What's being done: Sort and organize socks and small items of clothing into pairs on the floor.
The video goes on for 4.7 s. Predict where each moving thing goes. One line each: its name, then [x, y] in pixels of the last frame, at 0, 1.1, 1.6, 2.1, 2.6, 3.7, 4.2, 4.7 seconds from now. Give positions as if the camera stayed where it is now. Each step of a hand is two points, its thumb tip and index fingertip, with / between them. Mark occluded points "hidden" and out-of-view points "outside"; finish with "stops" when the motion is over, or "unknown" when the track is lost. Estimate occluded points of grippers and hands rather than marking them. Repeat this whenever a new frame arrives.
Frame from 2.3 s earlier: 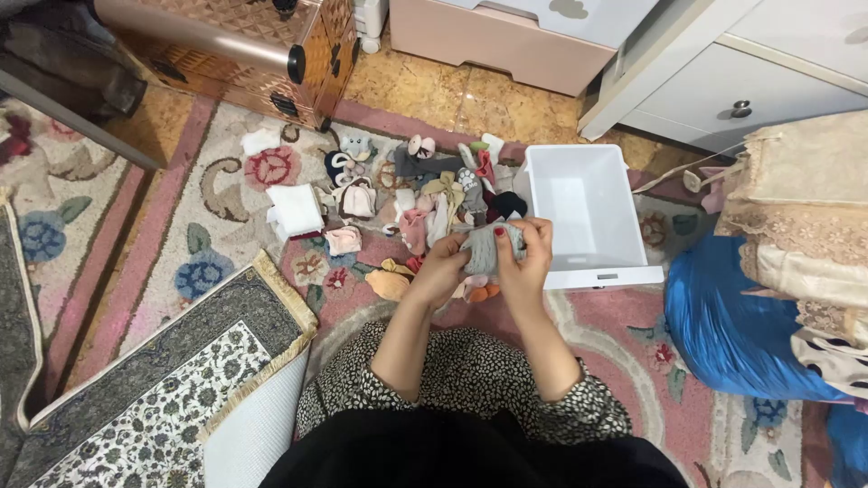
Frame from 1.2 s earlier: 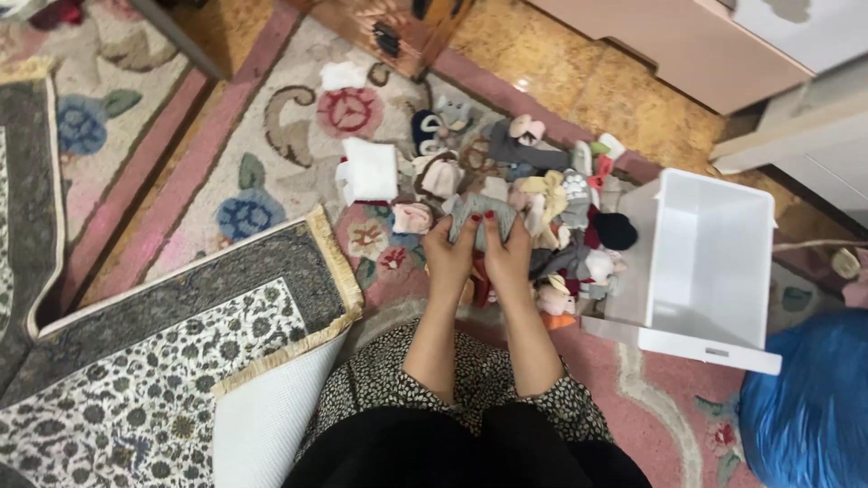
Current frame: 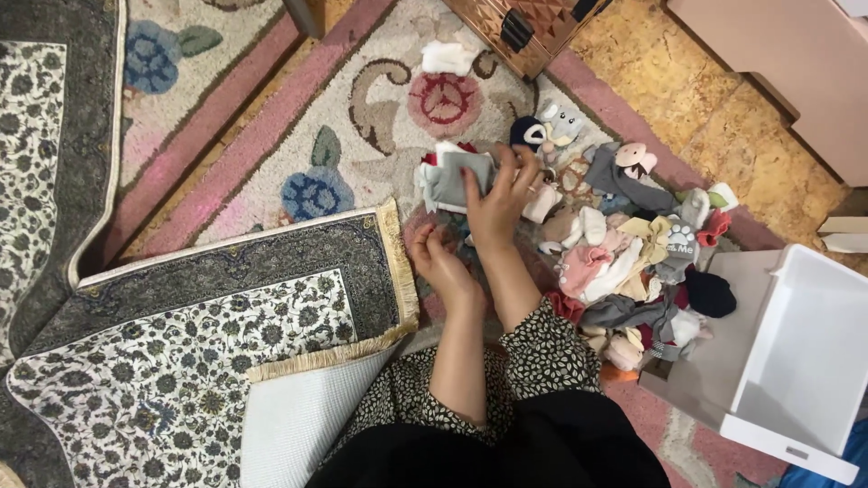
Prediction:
grey knit socks: [461, 178] [449, 182] [450, 189] [455, 181] [443, 183] [455, 175] [447, 182] [443, 181]
left hand: [431, 235]/[432, 225] [436, 237]/[437, 228] [423, 244]/[420, 230] [435, 230]/[448, 201] [428, 231]/[439, 206] [426, 234]/[426, 210] stops
right hand: [472, 167]/[492, 148] [431, 215]/[433, 167] [437, 227]/[438, 174] [474, 194]/[468, 160] [455, 209]/[456, 166] [450, 210]/[429, 179] [459, 212]/[438, 180] [459, 192]/[447, 169]

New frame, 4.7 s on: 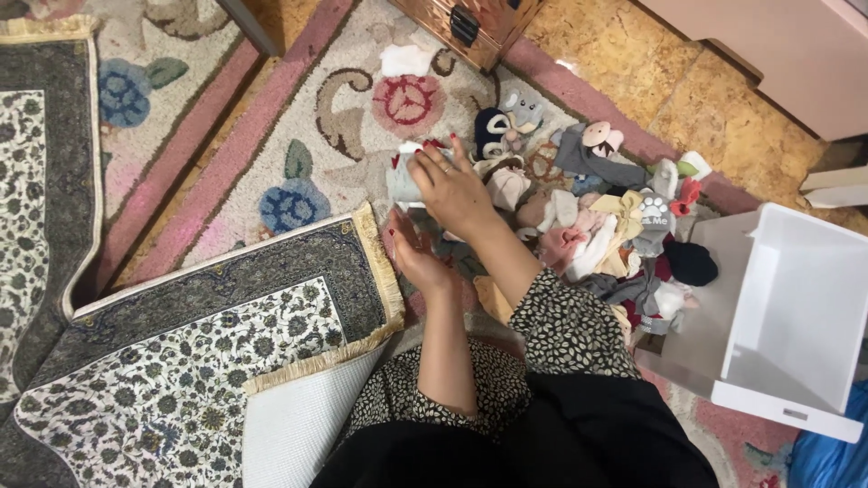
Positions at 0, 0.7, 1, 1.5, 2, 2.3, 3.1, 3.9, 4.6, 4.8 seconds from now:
grey knit socks: [412, 178] [432, 111] [440, 113] stops
dusty pink paw-print sock: [560, 247] [560, 247] [560, 247] [560, 247] [532, 240] [534, 244] [551, 259] [513, 257] stops
coral red paw-print sock: hidden hidden [550, 304] [550, 304] [550, 304] [559, 293] [577, 305] [558, 293] [541, 284] [535, 291]
coral red paw-print sock: [686, 195] [686, 195] [686, 195] [686, 195] [686, 195] [686, 195] [686, 195] [621, 271] [541, 226] [545, 234]
left hand: [393, 232]/[392, 208] [417, 222]/[419, 196] [415, 223]/[405, 203] [551, 257]/[559, 230] [530, 239]/[527, 234] [531, 239]/[533, 229] [552, 251]/[550, 223] [598, 275]/[606, 267] [539, 236]/[516, 203] [539, 246]/[528, 202]
right hand: [430, 187]/[415, 166] [466, 139]/[442, 110] [525, 157]/[519, 121] [668, 328]/[673, 314] [601, 307]/[603, 296] [570, 299]/[576, 285] [652, 268]/[651, 263] [661, 279]/[659, 267] [540, 292]/[549, 287] [538, 299]/[548, 292]

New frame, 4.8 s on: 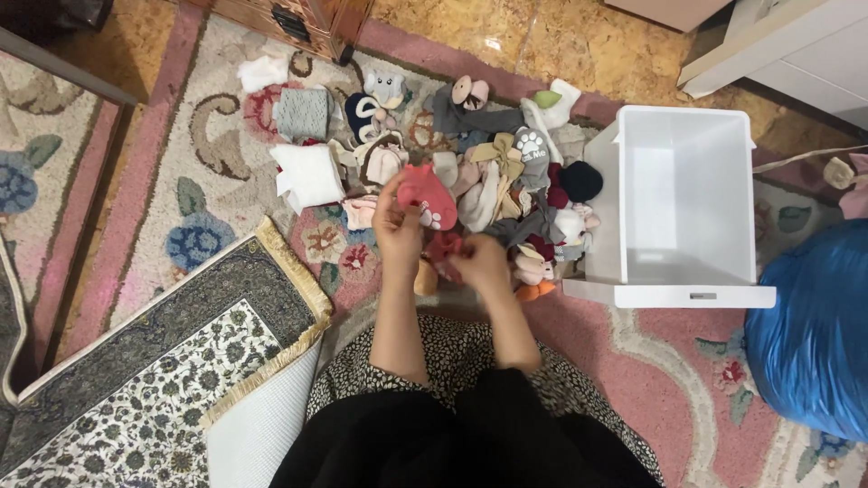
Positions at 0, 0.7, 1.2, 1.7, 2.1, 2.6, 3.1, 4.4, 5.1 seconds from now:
coral red paw-print sock: [446, 252] [481, 222] [482, 225] [464, 223] [466, 226] [462, 223] [459, 224] [481, 229] [465, 222]
coral red paw-print sock: [426, 197] [477, 226] [479, 228] [464, 222] [465, 225] [461, 221] [458, 223] [481, 229] [464, 224]
left hand: [417, 208]/[392, 171] [458, 216]/[471, 208] [462, 219]/[475, 209] [452, 209]/[455, 207] [462, 213]/[463, 202] [447, 211]/[451, 201] [449, 215]/[453, 210] [465, 219]/[466, 228] [450, 219]/[460, 216]
right hand: [452, 259]/[461, 250] [477, 222]/[495, 195] [481, 219]/[499, 196] [479, 218]/[488, 203] [477, 218]/[485, 207] [474, 231]/[484, 206] [479, 256]/[471, 229] [496, 209]/[487, 212] [475, 251]/[474, 229]

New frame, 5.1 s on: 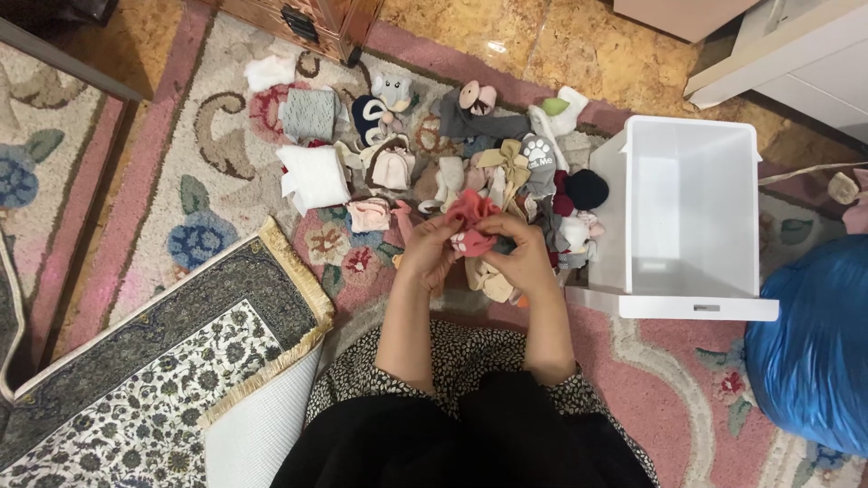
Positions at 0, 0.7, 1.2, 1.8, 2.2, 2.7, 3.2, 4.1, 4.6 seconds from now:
coral red paw-print sock: [472, 224] [480, 219] [471, 225] [469, 226] [470, 231] [473, 228] [474, 213] [476, 224] [332, 273]
coral red paw-print sock: [471, 225] [478, 219] [471, 225] [469, 226] [470, 231] [473, 228] [472, 213] [475, 224] [332, 273]
pale pink socks: [369, 214] [369, 214] [369, 214] [369, 214] [369, 214] [369, 214] [369, 214] [369, 214] [352, 217]
left hand: [456, 220]/[466, 217] [484, 226]/[478, 218] [464, 214]/[459, 225] [453, 209]/[452, 225] [460, 211]/[450, 224] [453, 206]/[457, 214] [458, 223]/[464, 197] [463, 231]/[462, 221] [354, 272]/[347, 271]
right hand: [481, 252]/[481, 230] [485, 220]/[485, 213] [488, 217]/[484, 214] [500, 207]/[481, 208] [474, 227]/[472, 209] [492, 213]/[486, 207] [496, 218]/[519, 185] [503, 214]/[507, 202] [369, 235]/[373, 218]

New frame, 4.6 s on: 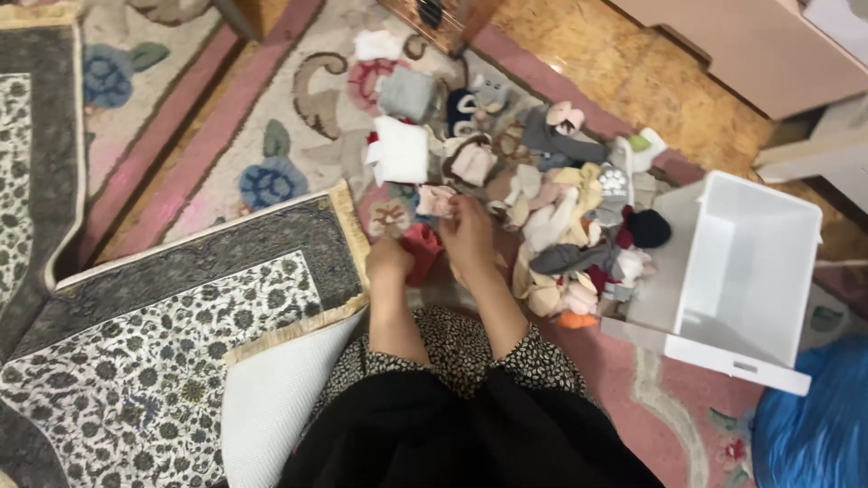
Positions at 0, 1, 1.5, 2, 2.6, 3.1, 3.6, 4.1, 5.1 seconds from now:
coral red paw-print sock: [420, 251] [375, 250] [375, 250] [375, 250] [375, 250] [375, 250] hidden hidden hidden
coral red paw-print sock: [420, 251] [375, 250] [375, 250] [375, 250] [375, 250] [375, 250] hidden hidden hidden
pale pink socks: [435, 202] [454, 221] [436, 221] [412, 242] [411, 251] [432, 215] stops
cream ankle socks: [472, 163] [472, 163] [472, 163] [472, 163] [472, 163] [472, 163] [472, 163] [472, 163] [509, 217]
left hand: [404, 256]/[395, 253] [423, 212]/[434, 190] [433, 231]/[428, 227] [408, 268]/[394, 269] [400, 265]/[386, 256] [426, 241]/[408, 230] [416, 239]/[408, 238] [469, 201]/[471, 183] [511, 253]/[503, 223]
right hand: [436, 224]/[445, 208] [462, 234]/[464, 214] [454, 225]/[447, 209] [422, 244]/[427, 229] [417, 250]/[427, 228] [448, 218]/[449, 203] [427, 249]/[425, 205] [539, 263]/[541, 248] [523, 230]/[516, 212]

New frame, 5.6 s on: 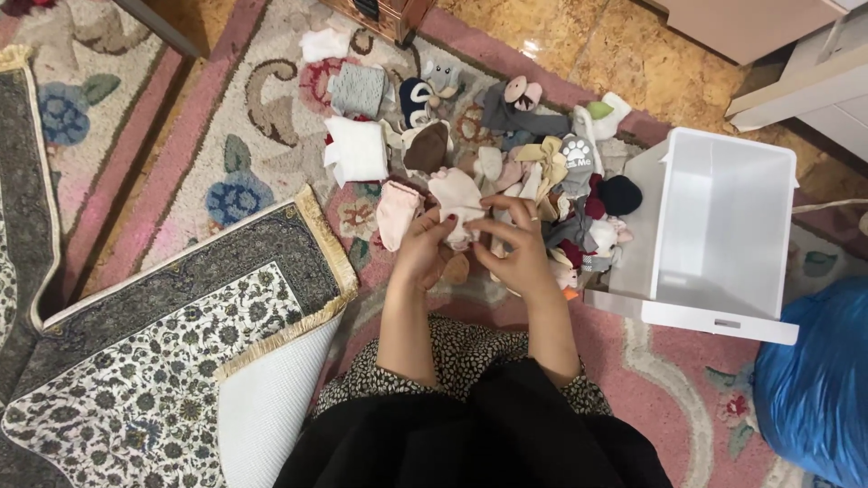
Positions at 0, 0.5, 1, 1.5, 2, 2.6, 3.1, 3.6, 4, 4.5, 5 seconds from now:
dusty pink paw-print sock: [438, 210] [438, 210] [438, 210] [438, 210] [438, 210] [438, 210] [438, 210] [476, 199] [491, 220] [430, 187] [486, 198]
cream ankle socks: [457, 203] [472, 227] [483, 235] [428, 229] [394, 211] [386, 199] [394, 188] [407, 197] stops
dusty pink paw-print sock: hidden hidden hidden hidden hidden hidden hidden [514, 173] [514, 173] [514, 173] [567, 241]
left hand: [451, 218]/[463, 208] [470, 256]/[478, 236] [467, 268]/[457, 232] [428, 248]/[423, 212] [394, 234]/[390, 231] [394, 236]/[388, 235] [363, 205]/[369, 213] [431, 206]/[435, 206] [477, 210]/[482, 216] [413, 185]/[422, 209] [469, 200]/[453, 177]
right hand: [477, 247]/[473, 225] [489, 231]/[489, 223] [488, 223]/[500, 197] [450, 219]/[468, 196] [406, 200]/[410, 186] [409, 206]/[400, 201] [391, 235]/[389, 191] [488, 221]/[484, 221] [509, 238]/[507, 232] [482, 214]/[494, 203] [601, 244]/[600, 231]

